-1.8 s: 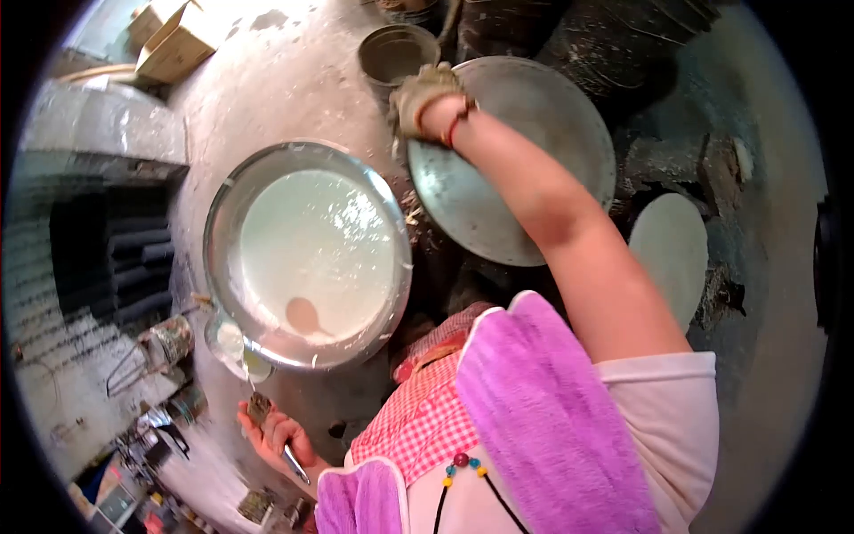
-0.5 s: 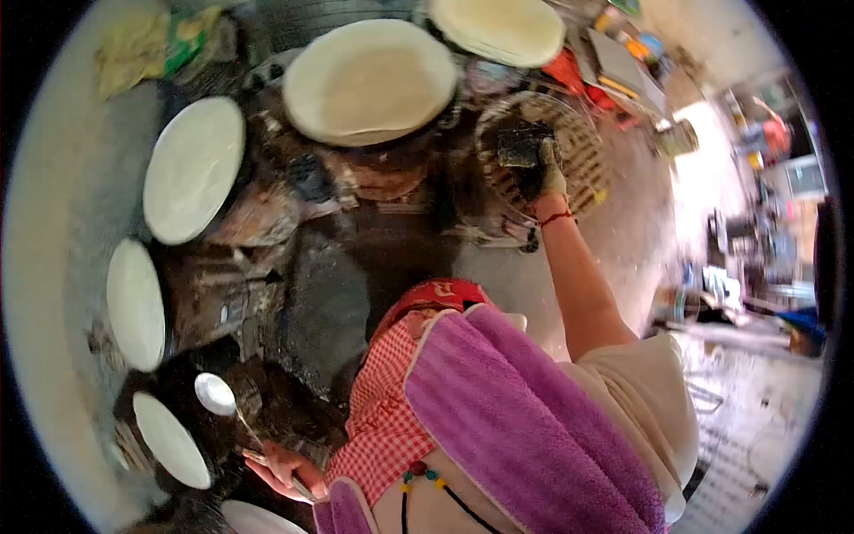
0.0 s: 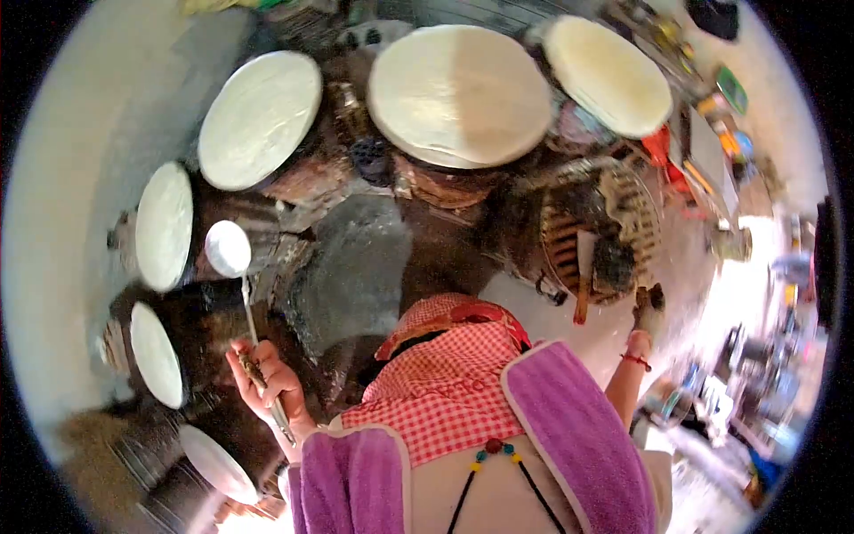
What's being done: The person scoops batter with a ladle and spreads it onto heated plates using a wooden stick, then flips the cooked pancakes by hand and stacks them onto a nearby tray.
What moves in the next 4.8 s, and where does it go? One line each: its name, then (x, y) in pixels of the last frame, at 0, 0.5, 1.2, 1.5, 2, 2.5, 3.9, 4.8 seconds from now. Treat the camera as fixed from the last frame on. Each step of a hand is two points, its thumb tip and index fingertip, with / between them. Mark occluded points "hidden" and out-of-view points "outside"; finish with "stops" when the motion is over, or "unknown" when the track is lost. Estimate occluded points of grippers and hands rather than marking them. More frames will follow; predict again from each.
metal ladle: (248, 310) (266, 481) (365, 485) (347, 487) outside outside (271, 523) (314, 510)
flat wooden spreading stick: (251, 367) (287, 498) (315, 496) (324, 482) outside (302, 501) (188, 457) (186, 447)
left hand: (229, 355)/(232, 344) (285, 490)/(279, 477) (371, 484)/(378, 478) (347, 484)/(347, 478) outside outside (271, 514)/(270, 511) (309, 500)/(308, 495)
right hand: (639, 286)/(645, 281) (280, 469)/(286, 470) (307, 489)/(308, 480) (303, 467)/(304, 466) outside (263, 478)/(280, 475) (195, 439)/(191, 436) (197, 436)/(194, 431)

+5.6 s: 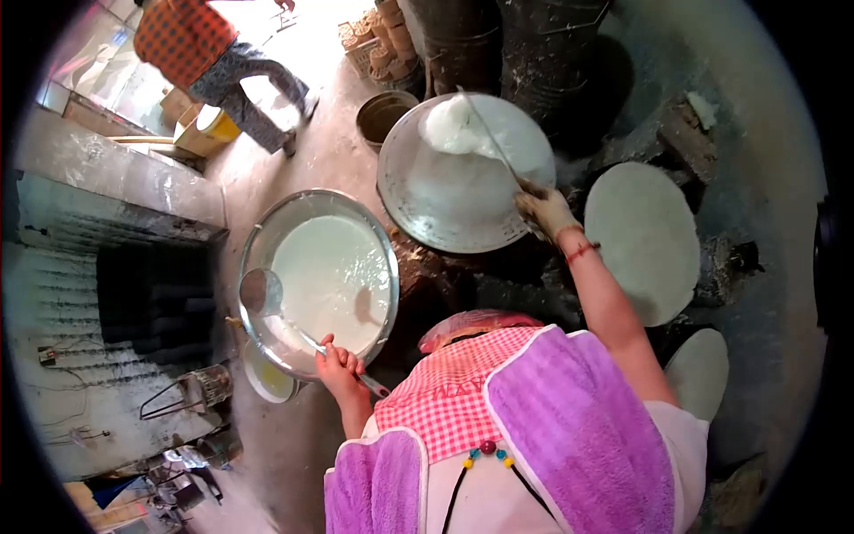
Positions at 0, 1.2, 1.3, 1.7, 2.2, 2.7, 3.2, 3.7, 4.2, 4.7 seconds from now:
metal ladle: (304, 336) (296, 324) (299, 322) (311, 314) (304, 278) (355, 236) (424, 280) (283, 295) (260, 333) (278, 329)
flat wooden spreading stick: (494, 144) (469, 188) (458, 190) (458, 164) (476, 169) (500, 154) (512, 261) (399, 194) (496, 223) (534, 237)
left hand: (327, 343)/(331, 336) (332, 346)/(332, 337) (329, 342)/(332, 331) (331, 330)/(337, 321) (323, 297)/(331, 291) (361, 278)/(349, 255) (409, 331)/(406, 301) (297, 327)/(307, 309) (270, 347)/(279, 333) (289, 347)/(300, 330)
right hand: (519, 200)/(516, 189) (501, 215)/(497, 194) (515, 227)/(506, 206) (526, 192)/(517, 176) (533, 183)/(525, 171) (551, 202)/(540, 186) (550, 334)/(557, 307) (405, 255)/(406, 253) (508, 280)/(509, 284) (545, 289)/(551, 290)

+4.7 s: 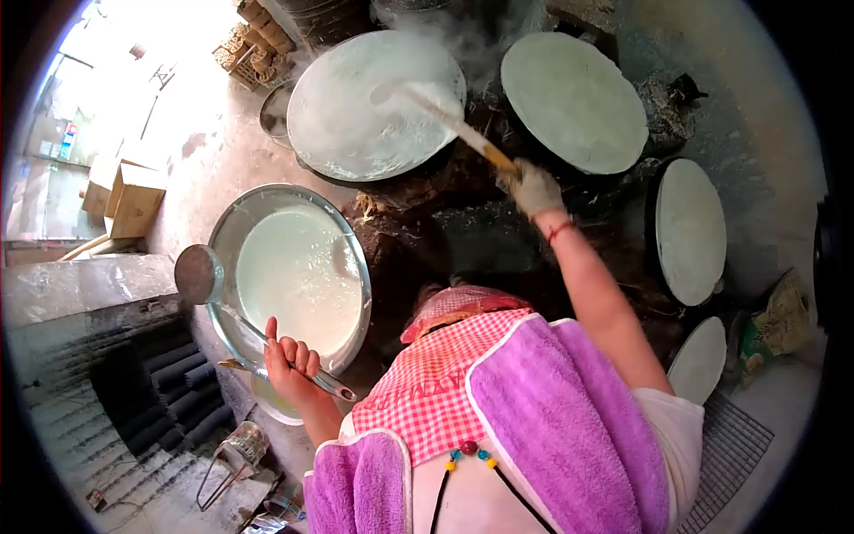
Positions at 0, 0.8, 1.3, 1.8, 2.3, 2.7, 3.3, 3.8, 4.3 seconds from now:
metal ladle: (251, 327) (271, 310) (327, 199) (354, 146) (394, 161) (316, 169) (277, 293) (376, 304) (432, 292)
flat wooden spreading stick: (463, 129) (483, 71) (416, 84) (422, 120) (408, 143) (403, 167) (590, 212) (602, 149) (579, 286)
left hand: (269, 340)/(273, 319) (300, 325)/(301, 304) (340, 224)/(347, 211) (370, 149)/(379, 149) (396, 153)/(410, 148) (305, 206)/(341, 175) (258, 316)/(290, 300) (349, 334)/(386, 311) (397, 319)/(428, 310)
right hand: (498, 173)/(505, 173) (494, 134)/(489, 120) (453, 137)/(449, 124) (471, 163)/(462, 152) (465, 187)/(452, 174) (451, 194)/(446, 177) (568, 296)/(573, 286) (600, 213)/(605, 200) (569, 357)/(577, 332)

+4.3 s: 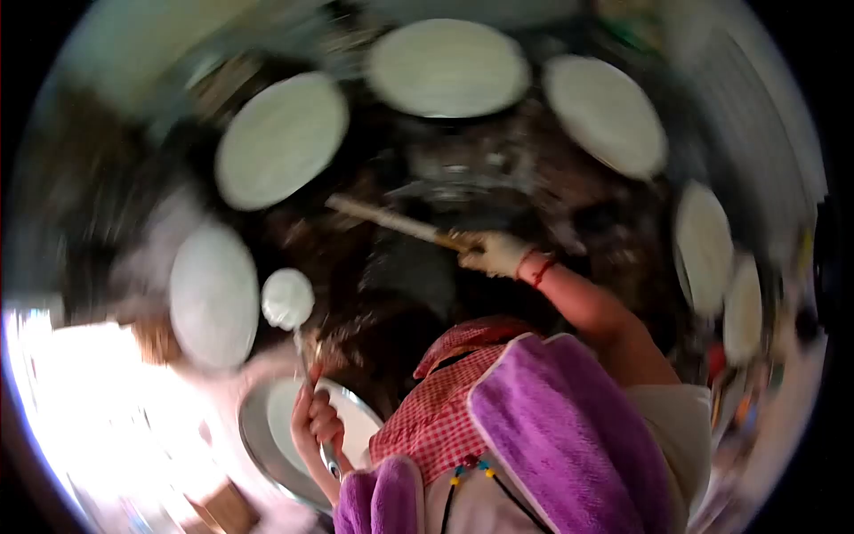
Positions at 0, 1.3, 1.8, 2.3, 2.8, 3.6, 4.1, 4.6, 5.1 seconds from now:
metal ladle: (302, 358) (677, 168) (733, 235) (758, 264) (730, 284) (705, 252) (701, 215) (654, 162) (685, 189)
flat wooden spreading stick: (398, 223) (760, 245) (781, 365) (764, 368) (709, 313) (728, 289) (719, 270) (727, 256) (736, 272)
large round pancake: (703, 248) (757, 247) (768, 303) (741, 312) stops
left hand: (301, 393)/(316, 368) (674, 188)/(670, 185) (734, 238)/(729, 248) (761, 263)/(751, 269) (733, 287)/(725, 291) (698, 257)/(697, 247) (696, 230)/(693, 222) (655, 186)/(651, 178) (685, 219)/(680, 206)
right hand: (463, 262)/(451, 240) (762, 263)/(764, 258) (769, 347)/(767, 350) (742, 355)/(737, 364) (680, 363)/(687, 357) (709, 317)/(709, 315) (697, 298)/(703, 298) (713, 295)/(711, 293) (723, 301)/(719, 297)

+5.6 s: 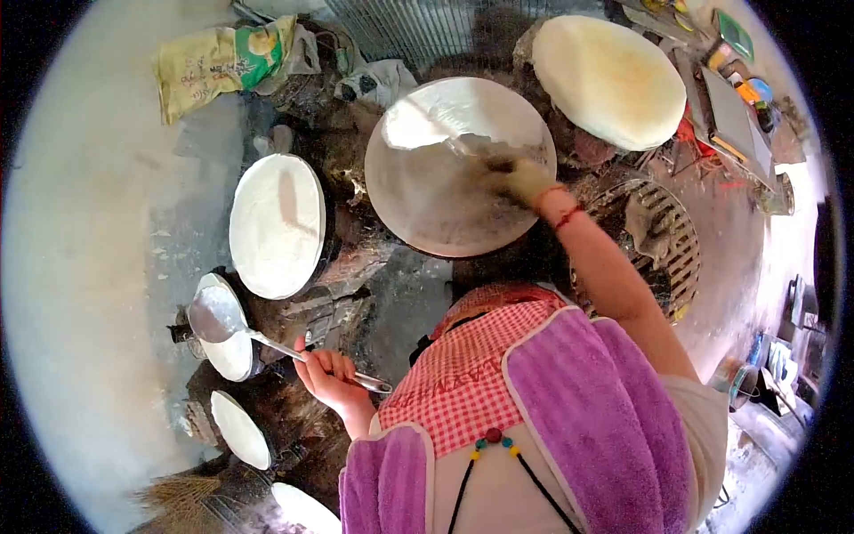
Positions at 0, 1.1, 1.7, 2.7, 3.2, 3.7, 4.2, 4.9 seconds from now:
metal ladle: (274, 344) (274, 300) (355, 251) (283, 339) (312, 345) (346, 360) (315, 365) (308, 356)
flat wooden spreading stick: (447, 133) (485, 144) (423, 197) (439, 250) (532, 160) (529, 149) (515, 190) (489, 205)
left hand: (302, 353)/(299, 337) (296, 313)/(299, 299) (363, 300)/(352, 272) (298, 359)/(305, 345) (333, 364)/(338, 345) (373, 380)/(376, 357) (337, 380)/(341, 362) (330, 368)/(331, 353)
right hand: (495, 178)/(495, 168) (518, 183)/(507, 167) (494, 221)/(490, 202) (450, 308)/(452, 305) (570, 219)/(580, 221) (564, 201)/(572, 198) (528, 253)/(540, 228) (535, 252)/(538, 232)

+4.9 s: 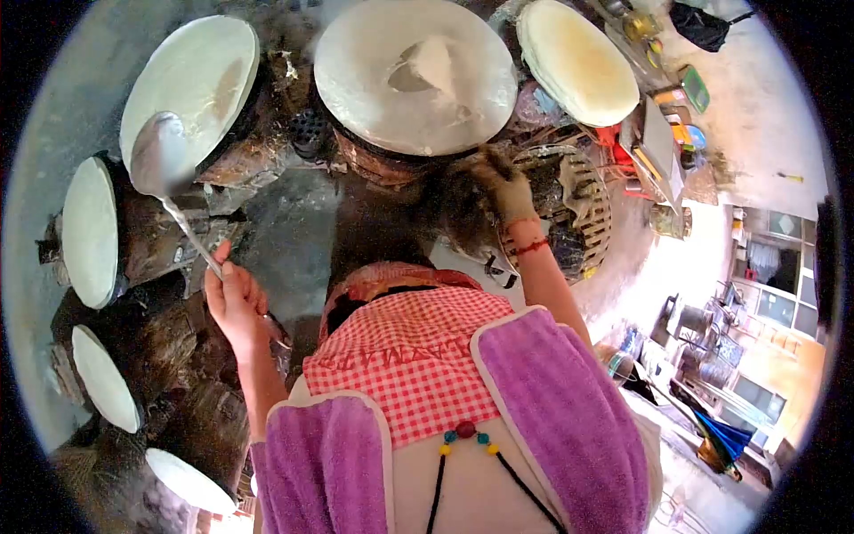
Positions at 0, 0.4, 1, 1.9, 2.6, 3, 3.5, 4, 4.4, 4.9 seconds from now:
metal ladle: (198, 243) (307, 181) (431, 180) (162, 357) (142, 381) (128, 354) (114, 374) (128, 441) (159, 483) (179, 496)
flat wooden spreading stick: (447, 113) (470, 84) (425, 115) (402, 162) (153, 109) (182, 173) (217, 79) (96, 218) (85, 277) (60, 281)
large round pancake: (105, 378) (105, 378) (105, 378) (105, 378) (105, 378) (105, 378) (105, 378) (105, 378) (105, 378) (117, 359)
left hand: (225, 263)/(228, 243) (334, 226)/(335, 204) (443, 182)/(448, 187) (187, 395)/(188, 355) (154, 401)/(152, 382) (139, 377)/(138, 357) (126, 398)/(118, 373) (141, 457)/(132, 439) (170, 493)/(159, 479) (192, 508)/(181, 494)
right hand: (484, 169)/(487, 154) (496, 135)/(490, 119) (464, 186)/(455, 168) (436, 213)/(433, 178) (195, 132)/(191, 114) (236, 211)/(231, 176) (253, 137)/(266, 124) (143, 253)/(148, 243) (122, 308)/(121, 298) (85, 304)/(86, 291)

